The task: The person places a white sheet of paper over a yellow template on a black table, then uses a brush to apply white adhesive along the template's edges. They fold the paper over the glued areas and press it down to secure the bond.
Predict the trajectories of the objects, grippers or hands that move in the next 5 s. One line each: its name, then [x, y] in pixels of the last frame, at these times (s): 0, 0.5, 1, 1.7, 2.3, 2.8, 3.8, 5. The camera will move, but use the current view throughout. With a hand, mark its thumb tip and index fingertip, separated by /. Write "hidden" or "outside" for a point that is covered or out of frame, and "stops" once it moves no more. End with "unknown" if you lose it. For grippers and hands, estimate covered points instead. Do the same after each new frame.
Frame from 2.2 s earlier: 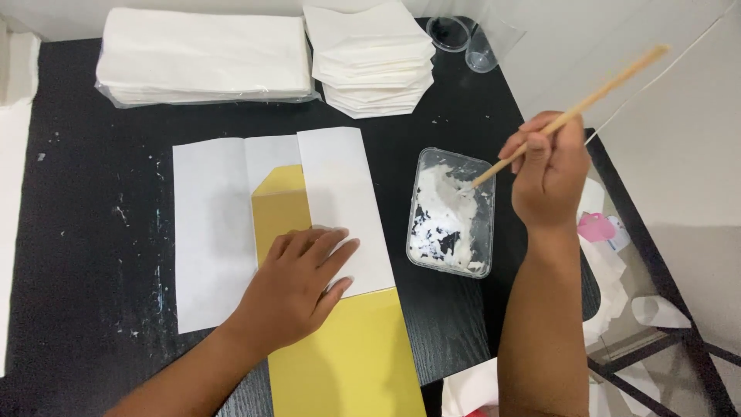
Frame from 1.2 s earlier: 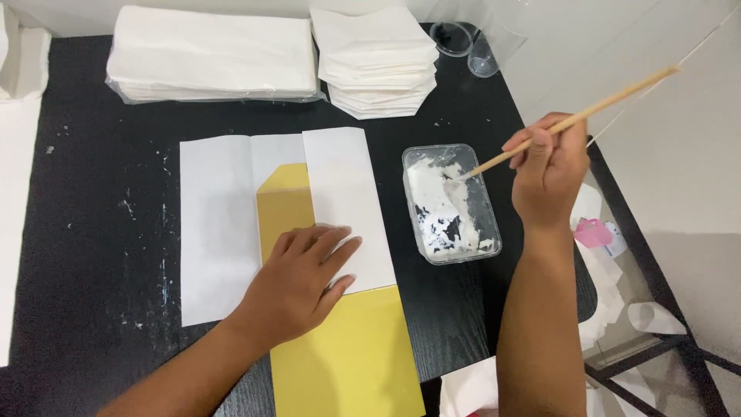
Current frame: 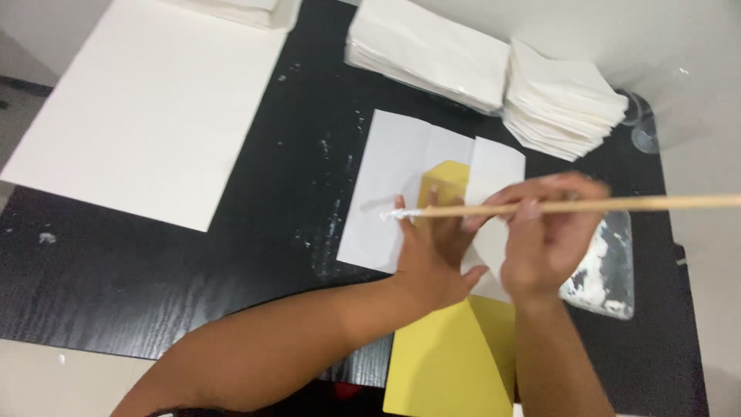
long wooden-handled brush: [567, 206] [486, 249] [477, 251] [483, 245] [507, 183] [459, 178] [478, 165] [476, 164]
left hand: [485, 271]/[483, 209] [481, 256]/[477, 218] [475, 240]/[474, 214] [462, 228]/[470, 212] [478, 272]/[471, 219] [470, 263]/[469, 216] [480, 270]/[469, 218] [471, 271]/[466, 214]
right hand: [528, 193]/[551, 186] [434, 243]/[447, 234] [431, 245]/[442, 240] [439, 242]/[450, 237] [447, 193]/[481, 169] [411, 195]/[429, 169] [427, 174]/[448, 156] [424, 173]/[444, 152]

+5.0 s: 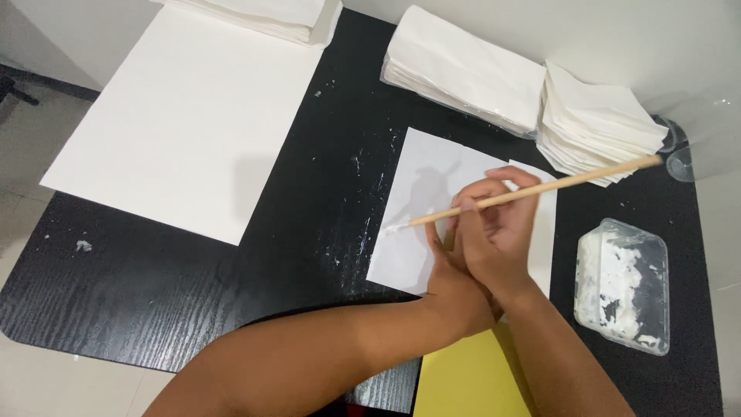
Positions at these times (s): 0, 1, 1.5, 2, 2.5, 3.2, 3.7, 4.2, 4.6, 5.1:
left hand: [498, 295]/[495, 236] [503, 305]/[489, 245] [502, 300]/[491, 244] [499, 307]/[486, 241] [510, 301]/[492, 246] stops

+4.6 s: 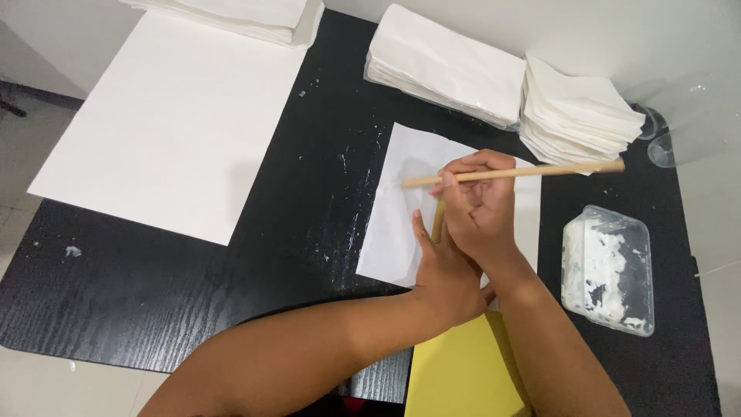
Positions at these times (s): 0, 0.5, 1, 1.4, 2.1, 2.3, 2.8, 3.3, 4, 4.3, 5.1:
long wooden-handled brush: [501, 174] [514, 179] [514, 180] [504, 178] [501, 181] [503, 173] [504, 173] [505, 174] [510, 170] [523, 147] [502, 98]
left hand: [497, 285]/[480, 237] [499, 282]/[481, 237] [502, 281]/[481, 231] [498, 282]/[478, 235] [497, 282]/[476, 233] [496, 281]/[477, 235] [496, 281]/[478, 237] [496, 284]/[479, 233] [505, 283]/[489, 235] [500, 283]/[489, 236] [497, 280]/[492, 228]
right hand: [447, 178]/[466, 160] [453, 175]/[475, 160] [454, 184]/[473, 169] [451, 187]/[470, 169] [446, 190]/[463, 188] [448, 176]/[466, 176] [455, 182]/[472, 180] [456, 169]/[471, 171] [474, 173]/[496, 160] [478, 152]/[484, 139] [456, 109]/[455, 109]

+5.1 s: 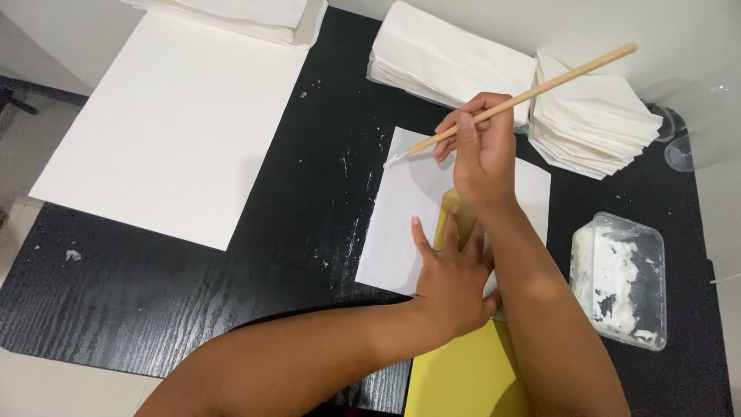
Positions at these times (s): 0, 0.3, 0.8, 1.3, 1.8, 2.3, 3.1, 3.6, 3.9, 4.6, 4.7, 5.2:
long wooden-handled brush: [511, 103] [506, 104] [486, 124] outside outside outside outside outside outside [533, 78] [520, 86] [489, 95]
right hand: [462, 115]/[461, 114] [456, 117]/[457, 116] [436, 156]/[431, 148] outside outside [699, 249]/[715, 245] outside outside outside [465, 101]/[479, 93] [464, 116]/[472, 106] [442, 130]/[445, 113]

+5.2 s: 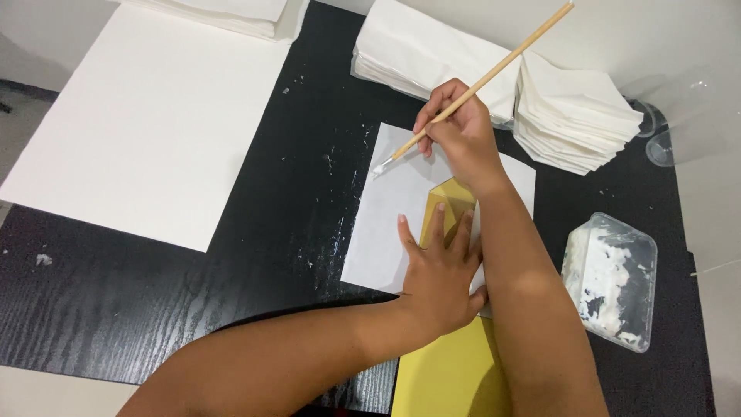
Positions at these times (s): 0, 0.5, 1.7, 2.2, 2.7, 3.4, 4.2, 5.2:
long wooden-handled brush: [474, 89] [492, 83] [462, 94] [502, 79] [497, 83] [503, 91] [520, 84] [506, 93]
right hand: [426, 126]/[429, 108] [440, 113]/[443, 102] [417, 141]/[413, 123] [439, 104]/[447, 94] [431, 107]/[441, 101] [436, 107]/[444, 97] [457, 93]/[473, 84] [439, 107]/[450, 97]

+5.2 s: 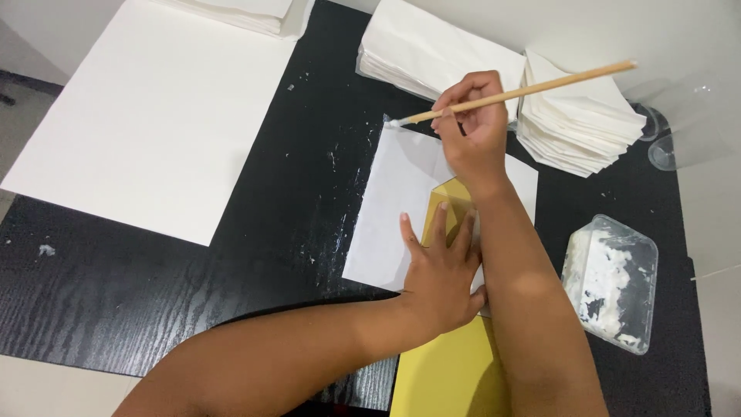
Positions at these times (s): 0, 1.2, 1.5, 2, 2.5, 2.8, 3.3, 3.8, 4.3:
long wooden-handled brush: [512, 94] [502, 80] [517, 88] [577, 64] outside [704, 220] [686, 242] [654, 250] [654, 248]
right hand: [444, 106]/[455, 97] [440, 90]/[453, 94] [455, 86]/[468, 92] [496, 61]/[519, 54] outside [671, 219]/[731, 200] [651, 250]/[716, 232] [641, 251]/[708, 231] [643, 248]/[706, 233]

